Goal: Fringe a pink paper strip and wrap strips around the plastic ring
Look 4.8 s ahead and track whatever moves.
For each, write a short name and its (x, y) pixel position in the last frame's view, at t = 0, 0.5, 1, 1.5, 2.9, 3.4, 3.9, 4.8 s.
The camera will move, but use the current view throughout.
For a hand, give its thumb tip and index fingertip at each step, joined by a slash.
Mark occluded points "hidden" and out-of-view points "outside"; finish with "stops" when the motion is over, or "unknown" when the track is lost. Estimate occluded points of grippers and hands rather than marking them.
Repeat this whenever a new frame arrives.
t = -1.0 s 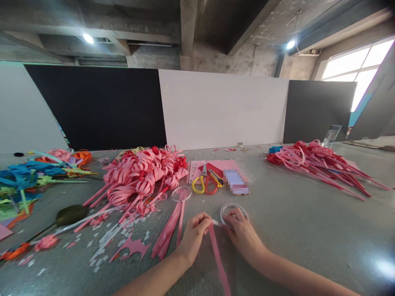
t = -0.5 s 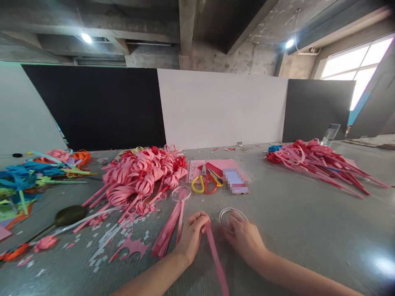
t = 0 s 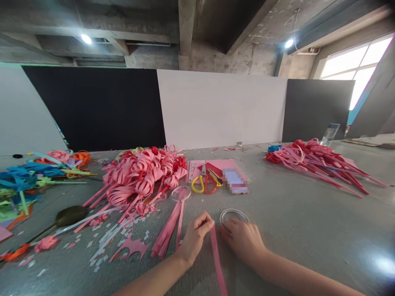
pink paper strip: (217, 257) (216, 260) (228, 261) (228, 249) (220, 243) (219, 242) stops
white tape ring: (235, 220) (235, 220) (261, 223) stops
yellow utility knife: (214, 178) (214, 178) (214, 178) (214, 178) (213, 176) (208, 176) (205, 175) (199, 173)
left hand: (213, 221)/(208, 229) (213, 221)/(211, 231) (215, 219)/(214, 229) (207, 212)/(207, 223) (211, 217)/(209, 228) (212, 218)/(210, 229) (214, 218)/(211, 229) (211, 220)/(209, 230)
right hand: (226, 228)/(230, 236) (223, 232)/(222, 230) (220, 241)/(223, 246) (238, 215)/(240, 216) (212, 177)/(214, 174) (210, 180)/(213, 178) unknown

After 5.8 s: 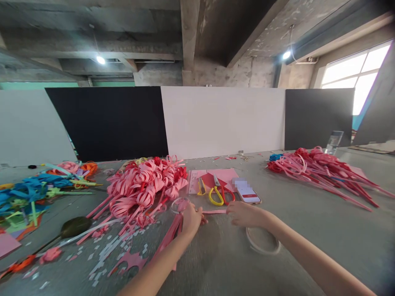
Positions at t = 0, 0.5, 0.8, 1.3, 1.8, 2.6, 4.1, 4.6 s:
pink paper strip: (215, 212) (217, 208) (220, 207) (214, 205) (215, 204) (206, 199) stops
pink paper strip: (176, 234) (176, 234) (176, 234) (176, 234) (176, 236) (176, 238) (207, 266) (213, 257)
white tape ring: (263, 238) (263, 238) (263, 238) (263, 238) (263, 238) (263, 238) (244, 223) (220, 215)
left hand: (200, 208)/(200, 205) (221, 219)/(218, 210) (222, 218)/(217, 209) (222, 213)/(216, 205) (218, 211)/(215, 200) (172, 227)/(179, 231) (212, 223)/(208, 224) (206, 224)/(209, 218)
right hand: (235, 223)/(227, 217) (233, 222)/(225, 217) (232, 204)/(226, 203) (231, 198)/(229, 201) unknown

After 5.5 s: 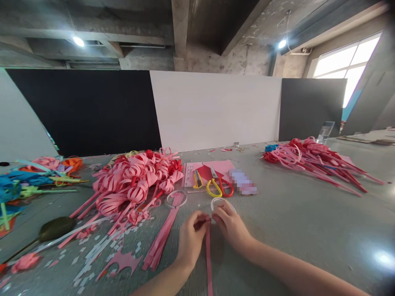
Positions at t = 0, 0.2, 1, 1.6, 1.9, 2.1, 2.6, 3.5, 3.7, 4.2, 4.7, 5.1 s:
pink paper strip: (209, 257) (207, 257) (208, 261) (208, 261) (209, 261) (208, 261) (209, 262) (207, 262) (206, 262) (205, 262) (202, 261) (201, 260)
white tape ring: (223, 210) (224, 208) (220, 210) (220, 210) (220, 210) (220, 211) (220, 213) (219, 217) (220, 219) (219, 221) (217, 223) (217, 225)
left hand: (208, 221)/(208, 218) (208, 220)/(207, 216) (211, 224)/(214, 225) (210, 224)/(213, 226) (209, 225)/(213, 227) (211, 225)/(214, 228) (208, 221)/(214, 223) (208, 224)/(213, 229) (209, 224)/(213, 229) (208, 220)/(209, 227) (207, 216)/(208, 224) (208, 216)/(211, 222)
right hand: (217, 215)/(213, 218) (218, 212)/(216, 216) (215, 220)/(214, 223) (215, 219)/(214, 223) (215, 220)/(215, 223) (216, 219)/(215, 223) (217, 219)/(213, 221) (216, 223)/(213, 227) (217, 224)/(214, 229) (216, 225)/(213, 230) (213, 232)/(211, 226) (210, 235)/(215, 232)

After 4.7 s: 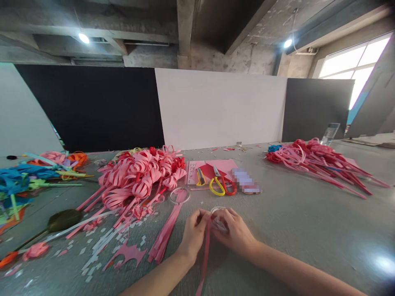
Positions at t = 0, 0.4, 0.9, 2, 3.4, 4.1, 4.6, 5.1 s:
pink paper strip: (206, 255) (205, 254) (216, 250) (223, 253) (213, 255) (213, 256) (210, 258) (206, 256)
white tape ring: (221, 219) (221, 221) (229, 211) (228, 207) (221, 217) stops
left hand: (211, 212)/(211, 220) (212, 212)/(214, 218) (220, 222)/(217, 213) (214, 245)/(233, 229) (214, 218)/(216, 218) (215, 221)/(220, 225) (216, 221)/(220, 226) (211, 218)/(216, 223)
right hand: (216, 228)/(215, 222) (214, 231)/(218, 228) (226, 206)/(230, 207) (227, 208)/(226, 205) (222, 217)/(217, 200) (221, 217)/(216, 208) (221, 217)/(216, 212) (225, 229)/(215, 212)

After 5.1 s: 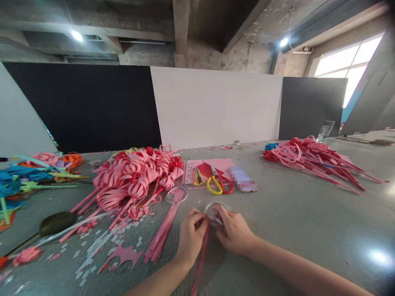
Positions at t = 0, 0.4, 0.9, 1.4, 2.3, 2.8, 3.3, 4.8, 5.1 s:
pink paper strip: (203, 256) (203, 255) (209, 255) (212, 255) (212, 256) (208, 253) (207, 255) (225, 209) (217, 193)
white tape ring: (217, 214) (230, 212) (229, 211) (230, 212) (228, 212) (226, 211) (226, 210) (218, 236) (218, 236)
left hand: (208, 217)/(212, 223) (209, 217)/(213, 224) (211, 219)/(214, 227) (210, 220)/(214, 225) (206, 217)/(205, 224) (205, 213)/(204, 222) (206, 215)/(206, 222) (202, 180)/(203, 185) (193, 183)/(194, 183)
right hand: (222, 228)/(212, 211) (223, 224)/(216, 210) (217, 217)/(215, 221) (216, 218)/(213, 222) (216, 223)/(215, 230) (223, 223)/(205, 210) (225, 217)/(211, 203) (221, 203)/(209, 207) (230, 199)/(227, 196)

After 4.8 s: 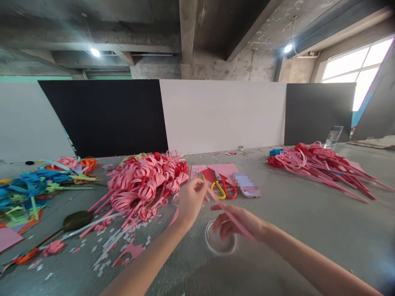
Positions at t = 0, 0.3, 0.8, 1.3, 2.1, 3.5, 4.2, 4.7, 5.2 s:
pink paper strip: (227, 212) (220, 197) (220, 202) (220, 199) (219, 199) (211, 195) (207, 195) stops
left hand: (206, 184)/(207, 189) (198, 187)/(199, 187) (206, 201)/(213, 197) (211, 206)/(220, 205) (214, 206)/(220, 204) (196, 201)/(197, 203) (181, 222)/(179, 216) (191, 210)/(183, 212) (193, 208)/(187, 213)
right hand: (224, 206)/(213, 210) (233, 204)/(230, 200) (235, 205)/(228, 207) (239, 205)/(231, 202) (239, 203)/(232, 196) (229, 194)/(226, 191) (219, 202)/(214, 196) (213, 203)/(208, 202) (191, 239)/(184, 223)

